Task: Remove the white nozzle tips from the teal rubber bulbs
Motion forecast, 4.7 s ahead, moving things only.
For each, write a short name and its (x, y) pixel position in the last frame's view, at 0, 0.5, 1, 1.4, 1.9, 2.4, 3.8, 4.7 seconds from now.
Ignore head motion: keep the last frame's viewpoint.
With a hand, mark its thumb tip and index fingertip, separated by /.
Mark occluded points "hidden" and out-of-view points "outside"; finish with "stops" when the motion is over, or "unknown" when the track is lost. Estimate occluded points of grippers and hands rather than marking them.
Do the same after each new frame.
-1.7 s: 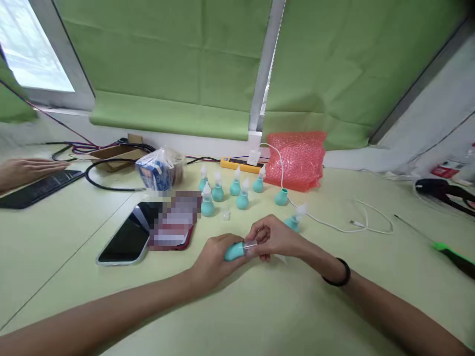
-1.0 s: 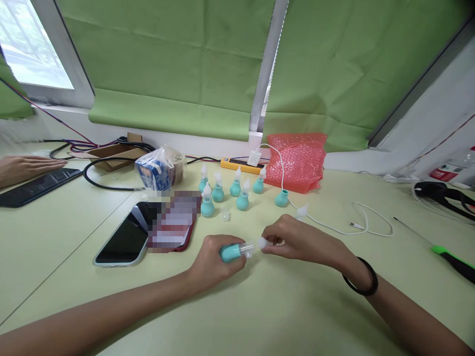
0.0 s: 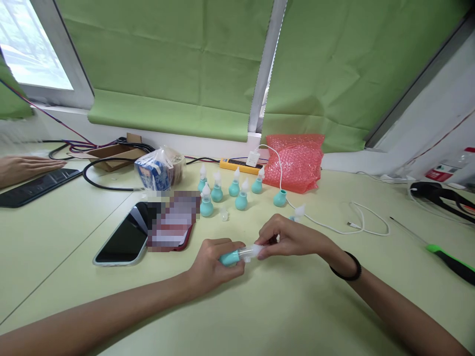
teal rubber bulb: (230, 258) (230, 260) (229, 240) (257, 206) (255, 210) stops
white nozzle tip: (257, 250) (254, 251) (254, 222) (264, 192) stops
clear plastic connector: (225, 216) (225, 216) (225, 216) (225, 216) (225, 216) (246, 246) (241, 245) (239, 246)
left hand: (239, 260)/(248, 253) (240, 259)/(247, 255) (243, 244)/(243, 224) (239, 251)/(247, 229) (238, 249)/(241, 234) (238, 260)/(253, 262) (241, 251)/(247, 242) (239, 252)/(242, 244)
right hand: (260, 260)/(256, 258) (257, 260)/(252, 256) (255, 222)/(252, 228) (268, 186)/(270, 199) (269, 196)/(270, 194) (269, 232)/(265, 239) (252, 244)/(249, 247) (252, 248)/(244, 252)

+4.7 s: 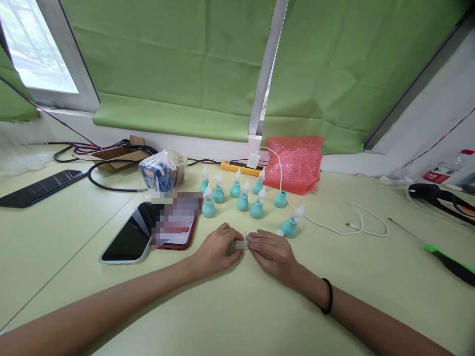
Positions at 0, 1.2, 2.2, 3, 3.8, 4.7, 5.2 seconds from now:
clear plastic connector: (241, 244) (242, 243) (242, 244) (247, 244) (248, 243) (250, 244) (252, 243)
left hand: (240, 251)/(244, 243) (241, 250)/(246, 243) (241, 252)/(247, 241) (245, 250)/(249, 244) (245, 250)/(249, 242) (244, 252)/(251, 249) (240, 249)/(251, 251)
right hand: (253, 247)/(245, 251) (251, 244)/(246, 240) (253, 245)/(246, 240) (250, 251)/(247, 240) (250, 248)/(250, 239) (251, 250)/(250, 241) (251, 253)/(246, 240)

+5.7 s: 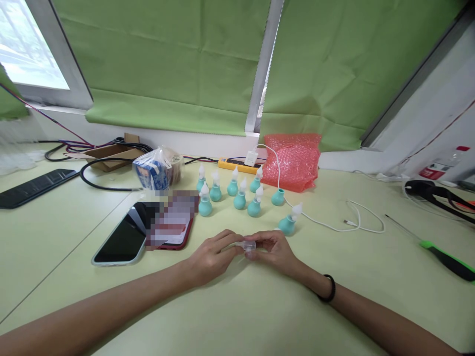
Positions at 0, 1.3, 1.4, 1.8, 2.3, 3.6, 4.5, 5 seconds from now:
teal rubber bulb: (278, 198) (289, 173) (298, 160) (246, 244) (238, 247) (230, 253) (238, 259) (231, 254)
clear plastic connector: (249, 246) (239, 242) (240, 241) (244, 241) (248, 245) (247, 249) (250, 257) (248, 247)
left hand: (237, 251)/(247, 254) (235, 245)/(245, 241) (236, 244)/(246, 237) (236, 251)/(243, 246) (243, 259)/(250, 241) (242, 257)/(242, 248) stops
right hand: (248, 259)/(243, 242) (290, 175)/(293, 174) (303, 164)/(306, 158) (245, 246)/(245, 239) (247, 252)/(242, 241) (247, 256)/(255, 268) (248, 253)/(258, 263) (254, 235)/(257, 255)

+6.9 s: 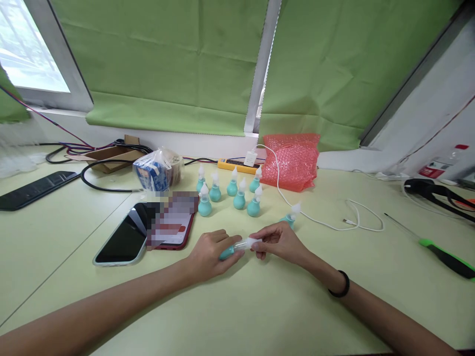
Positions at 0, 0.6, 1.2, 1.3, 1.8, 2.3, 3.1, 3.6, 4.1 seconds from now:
teal rubber bulb: (253, 208) (253, 208) (253, 208) (253, 208) (253, 208) (253, 208) (253, 208) (254, 206) (260, 229)
teal rubber bulb: (227, 252) (226, 253) (226, 251) (230, 244) (285, 189) (280, 192) (273, 195) stops
teal rubber bulb: (286, 222) (286, 222) (286, 222) (286, 222) (286, 222) (286, 222) (284, 222) (244, 218) (257, 249)
white nozzle tip: (259, 192) (259, 192) (259, 192) (259, 192) (259, 192) (259, 192) (259, 192) (258, 192) (244, 224)
white nozzle tip: (254, 242) (251, 242) (250, 242) (254, 235) (292, 174) (287, 177) (280, 181) stops
white nozzle tip: (296, 209) (296, 209) (296, 209) (296, 209) (296, 209) (296, 209) (295, 199) (254, 201) (239, 240)
clear plastic connector: (243, 245) (240, 246) (240, 245) (245, 239) (290, 179) (285, 182) (278, 186) stops
left hand: (241, 252)/(242, 241) (241, 251)/(243, 241) (241, 251)/(243, 240) (239, 248)/(244, 230) (235, 248)/(245, 240) (235, 250)/(245, 242) (235, 252)/(243, 248) (237, 253)/(242, 253) (244, 248)/(230, 251)
right hand: (253, 248)/(248, 242) (251, 246)/(246, 243) (248, 247)/(247, 243) (253, 236)/(254, 233) (292, 168)/(293, 174) unknown

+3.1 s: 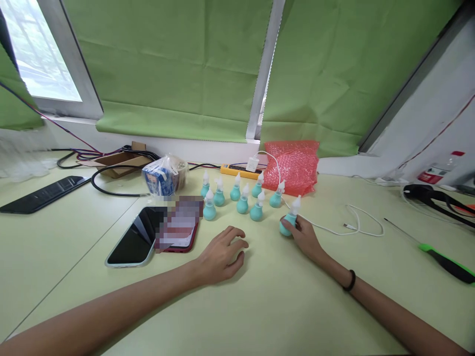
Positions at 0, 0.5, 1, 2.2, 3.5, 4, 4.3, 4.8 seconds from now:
teal rubber bulb: (256, 213) (258, 210) (264, 232) (266, 230) (263, 239) stops
teal rubber bulb: (287, 224) (250, 221) (263, 250) (265, 246) (262, 255) stops
white nozzle tip: (261, 197) (261, 196) (249, 228) (253, 223) (251, 230) (251, 228) stops
white nozzle tip: (297, 204) (258, 205) (244, 242) hidden (218, 221) stops
left hand: (241, 254)/(249, 250) (243, 255)/(248, 255) (249, 250)/(235, 254) (236, 245)/(227, 256) (245, 252)/(241, 258) (244, 250)/(240, 259) (243, 252)/(243, 251) (240, 249)/(242, 249)
right hand: (281, 223)/(280, 223) (249, 220)/(248, 216) (263, 253)/(260, 250) (256, 246)/(259, 243) (252, 258)/(253, 253) (252, 257)/(253, 252) (251, 256)/(252, 253) (250, 252)/(253, 251)

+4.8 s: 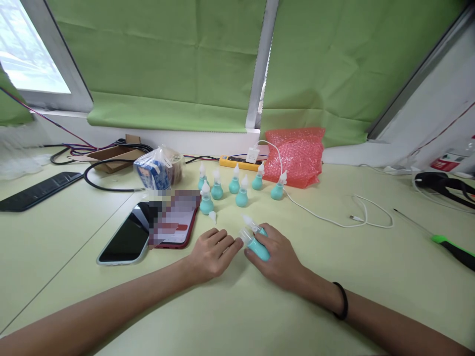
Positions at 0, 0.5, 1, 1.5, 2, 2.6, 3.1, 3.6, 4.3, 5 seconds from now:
teal rubber bulb: (261, 232) (261, 232) (260, 232) (259, 233) (260, 232) (262, 230) (263, 232) (255, 241) (253, 245) (257, 239)
teal rubber bulb: (259, 250) (258, 250) (259, 250) (259, 251) (259, 249) (261, 246) (262, 251) (260, 263) (258, 268) (260, 261)
white nozzle tip: (248, 221) (247, 220) (247, 221) (246, 222) (247, 221) (251, 219) (249, 224) (236, 238) stops
left hand: (238, 245)/(239, 245) (239, 243)/(238, 247) (237, 245)/(239, 246) (239, 248)/(244, 247) (237, 245)/(241, 243) (237, 244)/(239, 242) (228, 228)/(231, 229) (244, 245)/(252, 237) (238, 250)/(243, 254) (238, 236)/(239, 239)
right hand: (249, 248)/(252, 246) (249, 249)/(252, 247) (248, 249)/(251, 248) (248, 249)/(250, 248) (249, 247)/(252, 248) (251, 242)/(256, 247) (252, 252)/(255, 250) (256, 270)/(247, 262) (257, 275)/(259, 271) (258, 267)/(257, 262)

